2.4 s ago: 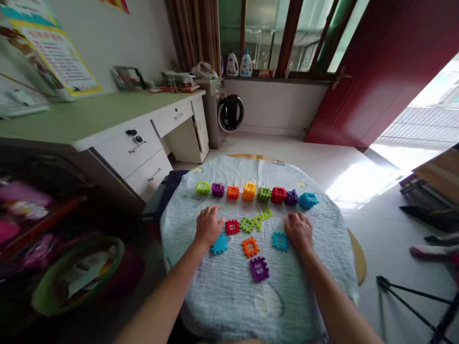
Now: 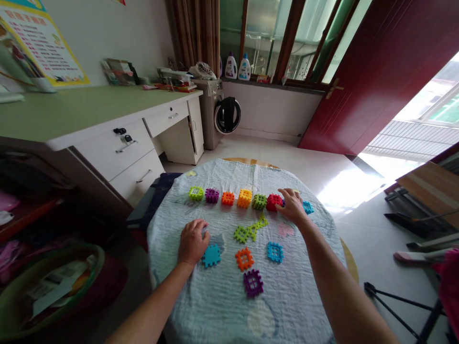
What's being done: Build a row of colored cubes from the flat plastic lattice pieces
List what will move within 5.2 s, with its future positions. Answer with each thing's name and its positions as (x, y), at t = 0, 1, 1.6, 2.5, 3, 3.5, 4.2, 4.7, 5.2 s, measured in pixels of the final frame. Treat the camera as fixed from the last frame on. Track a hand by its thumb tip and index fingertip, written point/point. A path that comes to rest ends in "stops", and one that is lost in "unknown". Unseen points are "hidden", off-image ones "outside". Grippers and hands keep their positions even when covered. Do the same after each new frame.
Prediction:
purple square lattice piece: (252, 283) (253, 269) (258, 251) (233, 272) (208, 198) (213, 191) hidden hidden hidden
blue open lattice square: (275, 252) (275, 252) (275, 252) (275, 252) (275, 252) (275, 252) (278, 250) (274, 251) (211, 254)
left hand: (205, 231)/(207, 226) (205, 232)/(208, 227) (205, 232)/(208, 228) (230, 289)/(245, 260) (207, 207)/(211, 194) (208, 197)/(215, 190) (198, 228)/(200, 222) stops
right hand: (278, 205)/(277, 192) (256, 279)/(250, 276) (262, 260)/(265, 247) (243, 290)/(233, 267) (278, 262)/(273, 244) (278, 259)/(276, 245) (281, 245)/(276, 243) (271, 255)/(271, 241) (213, 267)/(208, 249)

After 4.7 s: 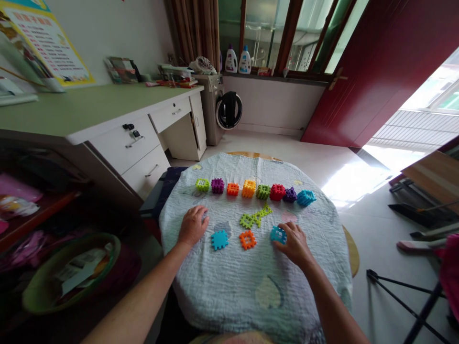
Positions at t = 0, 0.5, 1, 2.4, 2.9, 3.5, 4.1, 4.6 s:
blue open lattice square: (278, 235) (219, 238) (218, 241) (308, 191) hidden hidden hidden hidden
green square lattice piece: (246, 221) (246, 221) (246, 221) (246, 221) (244, 222) (239, 223) (245, 213) (267, 188)
left hand: (207, 217)/(209, 211) (206, 217)/(209, 211) (206, 217)/(208, 211) (206, 217)/(207, 212) (206, 217)/(208, 212) (220, 221)/(222, 212) (246, 223)/(247, 209) (263, 194)/(266, 186)
right hand: (276, 239)/(275, 227) (221, 250)/(216, 235) (220, 254)/(217, 238) (292, 206)/(287, 199) (243, 226)/(246, 221) (272, 218)/(271, 214) (273, 220)/(270, 216) (274, 220)/(271, 217)

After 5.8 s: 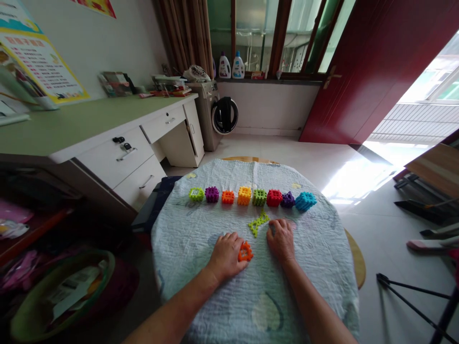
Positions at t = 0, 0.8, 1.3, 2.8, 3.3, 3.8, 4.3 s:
orange square lattice piece: (245, 251) (227, 205) (229, 193) (227, 192) hidden hidden hidden
lime triangular lattice piece: (263, 220) (263, 220) (263, 220) (263, 220) (255, 223) (262, 228) (263, 235)
left hand: (247, 261)/(243, 247) (226, 213)/(226, 202) (227, 197)/(228, 191) (175, 219)/(176, 207) (225, 238)/(229, 227) (250, 244)/(248, 225) (251, 236)/(246, 226)
right hand: (271, 228)/(268, 224) (271, 229)/(269, 224) (272, 228)/(269, 224) (272, 228)/(269, 223) (253, 228)/(254, 214) (262, 224)/(259, 223) (266, 235)/(260, 229)

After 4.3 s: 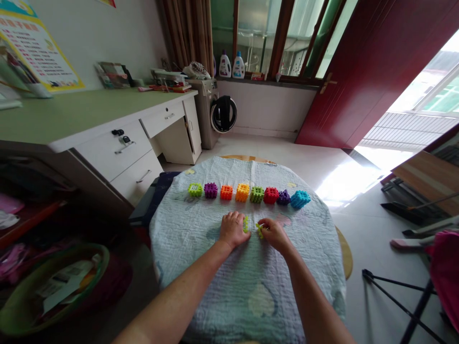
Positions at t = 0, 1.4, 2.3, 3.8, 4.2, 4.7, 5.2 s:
lime triangular lattice piece: (246, 225) (234, 230) (235, 230) (235, 234) (235, 234) (198, 196) (196, 186)
lime triangular lattice piece: (260, 230) (235, 226) (236, 227) (235, 231) (235, 231) (198, 193) (196, 185)
left hand: (248, 231)/(244, 222) (241, 238)/(235, 217) (243, 236)/(233, 222) (230, 234)/(236, 231) (229, 235)/(233, 231) (192, 203)/(198, 196) (189, 189)/(196, 185)

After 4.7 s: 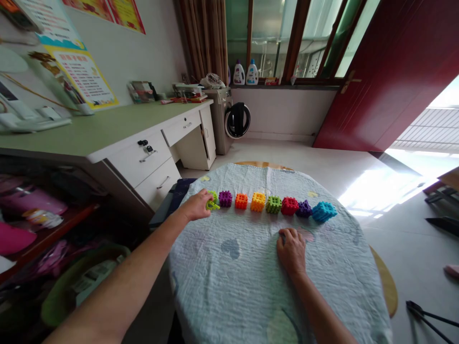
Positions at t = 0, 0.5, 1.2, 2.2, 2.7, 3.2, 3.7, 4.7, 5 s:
lime triangular lattice piece: (213, 204) (211, 194) (210, 193) hidden hidden hidden hidden hidden hidden
lime triangular lattice piece: (213, 202) (211, 192) (210, 192) hidden hidden hidden hidden hidden hidden
left hand: (208, 211)/(213, 204) (205, 197)/(211, 192) (201, 198)/(208, 187) (208, 235)/(207, 228) stops

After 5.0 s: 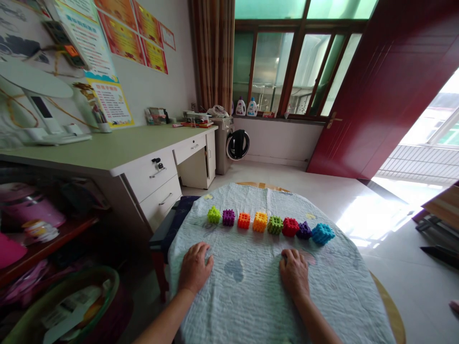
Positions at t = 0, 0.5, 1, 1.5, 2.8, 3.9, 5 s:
lime lattice stack: (214, 216) (214, 216) (214, 216) (214, 216) (214, 216) (227, 242) (222, 241)
purple lattice stack: (228, 218) (228, 218) (228, 218) (228, 218) (228, 218) (228, 218) (236, 224)
orange lattice stack: (244, 221) (244, 221) (244, 221) (244, 221) (244, 221) (240, 217) (252, 234)
yellow lattice stack: (260, 222) (260, 222) (260, 222) (260, 222) (260, 222) (251, 222) (259, 227)
green lattice stack: (275, 226) (275, 226) (275, 226) (275, 226) hidden (246, 236) (264, 241)
red lattice stack: (290, 227) (290, 227) (290, 227) (290, 227) hidden (273, 214) (273, 214)
blue lattice stack: (323, 234) (323, 234) (323, 234) (322, 233) (277, 224) stops
left hand: (209, 256)/(210, 249) (209, 255)/(210, 248) (209, 255)/(210, 248) (210, 254)/(209, 248) (211, 252)/(209, 247) (231, 250)/(232, 241) (260, 250)/(260, 235)
right hand: (285, 259)/(281, 256) (284, 258)/(281, 257) (289, 254)/(285, 250) (321, 219)/(320, 224) unknown

